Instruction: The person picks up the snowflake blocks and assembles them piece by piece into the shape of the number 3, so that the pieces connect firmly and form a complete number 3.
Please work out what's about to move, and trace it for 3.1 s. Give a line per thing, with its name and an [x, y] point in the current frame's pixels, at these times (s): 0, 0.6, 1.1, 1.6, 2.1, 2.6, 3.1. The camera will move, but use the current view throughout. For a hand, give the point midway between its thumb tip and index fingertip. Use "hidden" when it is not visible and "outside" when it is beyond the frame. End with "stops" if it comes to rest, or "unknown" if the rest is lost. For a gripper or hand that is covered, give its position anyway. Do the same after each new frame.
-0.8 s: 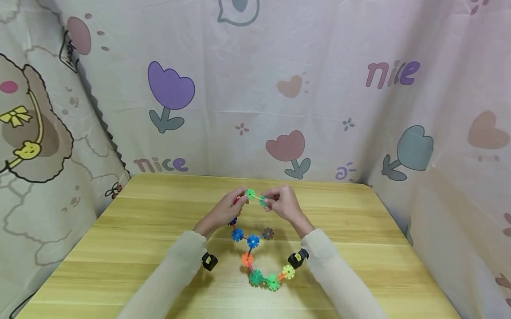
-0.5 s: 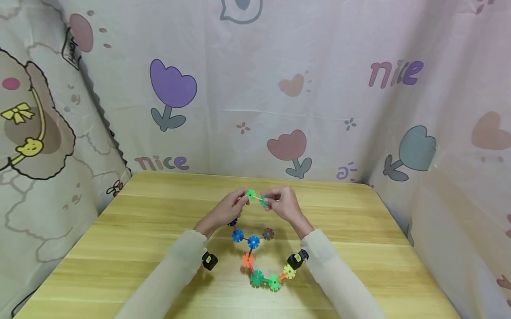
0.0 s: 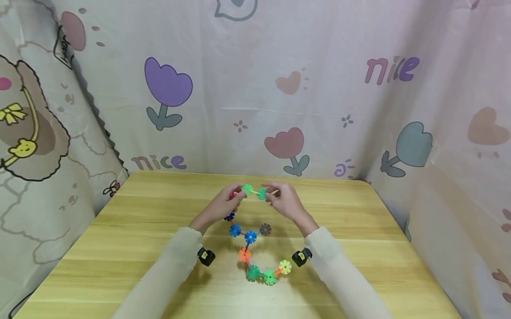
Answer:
colorful snowflake block assembly shaped like a 3: [251, 237] [242, 228] [245, 218] [257, 205] [256, 205] [259, 214] [259, 223]
left hand: [241, 193] [222, 183] [211, 178] [210, 187] [223, 186] [234, 191] [237, 195]
right hand: [258, 192] [250, 235] [242, 237] [261, 208] [265, 208] [266, 222] [262, 231]

